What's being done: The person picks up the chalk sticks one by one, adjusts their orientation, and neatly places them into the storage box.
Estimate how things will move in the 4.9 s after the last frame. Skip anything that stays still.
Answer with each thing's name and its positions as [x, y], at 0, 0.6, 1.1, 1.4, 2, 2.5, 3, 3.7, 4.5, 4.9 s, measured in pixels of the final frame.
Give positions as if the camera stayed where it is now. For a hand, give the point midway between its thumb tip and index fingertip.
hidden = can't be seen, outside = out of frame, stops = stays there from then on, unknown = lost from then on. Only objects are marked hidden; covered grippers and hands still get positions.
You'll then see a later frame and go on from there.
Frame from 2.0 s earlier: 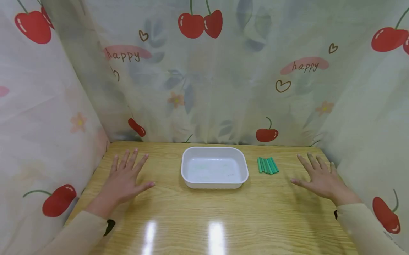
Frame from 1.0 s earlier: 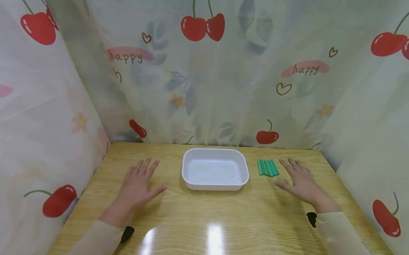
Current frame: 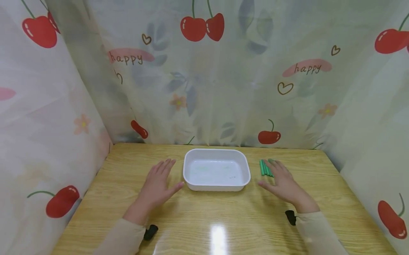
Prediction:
left hand: [181, 170] [187, 167] [190, 167] stops
right hand: [258, 169] [249, 168] [244, 170] [241, 172] [242, 171] [242, 171] [243, 170] [256, 162] [273, 154] [274, 155]

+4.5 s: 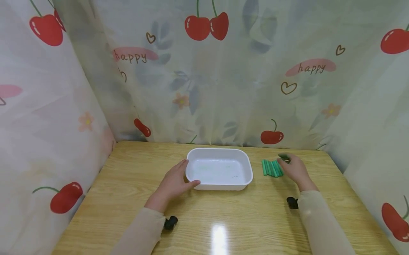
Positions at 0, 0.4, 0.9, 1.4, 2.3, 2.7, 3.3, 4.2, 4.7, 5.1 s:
green chalk stick: [280, 168] [280, 168] [280, 168] [281, 168] [283, 168] [284, 166] [281, 161] [263, 151] [248, 149] [234, 149]
right hand: [275, 155] [276, 155] [276, 158] [275, 161] [279, 163] [279, 160] [276, 154] [260, 144] [246, 142] [234, 143]

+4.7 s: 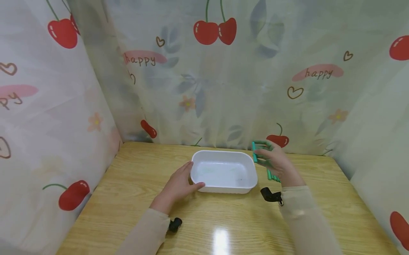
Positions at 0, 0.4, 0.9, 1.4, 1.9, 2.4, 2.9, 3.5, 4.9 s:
green chalk stick: [254, 152] [241, 152] [227, 157] [215, 161] [209, 167] [205, 170] [205, 171] [203, 172] [201, 174]
right hand: [251, 145] [239, 146] [226, 150] [214, 156] [209, 162] [206, 166] [205, 166] [204, 167] [222, 152]

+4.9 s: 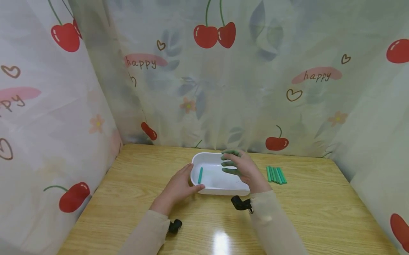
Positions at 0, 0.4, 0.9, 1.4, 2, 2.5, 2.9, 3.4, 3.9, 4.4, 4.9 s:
right hand: [222, 153] [234, 152] [249, 149] [265, 147] [283, 148] [290, 148] [288, 152] [284, 157] [281, 163] [279, 166] [279, 168]

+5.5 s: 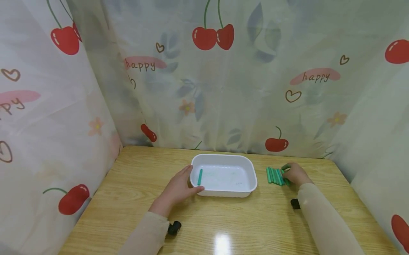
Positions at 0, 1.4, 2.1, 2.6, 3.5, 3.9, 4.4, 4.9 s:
green chalk stick: [286, 176] [277, 162] [254, 161] [234, 165] [211, 170] [207, 173] [207, 174] [202, 176]
right hand: [281, 170] [272, 156] [250, 154] [233, 159] [211, 165] [208, 168] stops

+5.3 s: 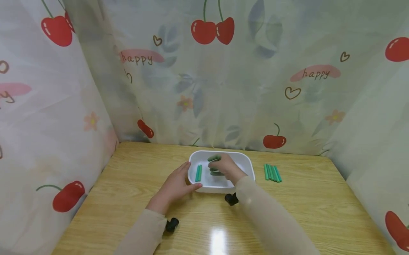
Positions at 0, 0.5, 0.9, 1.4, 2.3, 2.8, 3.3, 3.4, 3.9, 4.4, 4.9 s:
right hand: [208, 162] [213, 159] [223, 158] [235, 159] [259, 159] [271, 159] [274, 158] [274, 158] [275, 162] [275, 165] [274, 167]

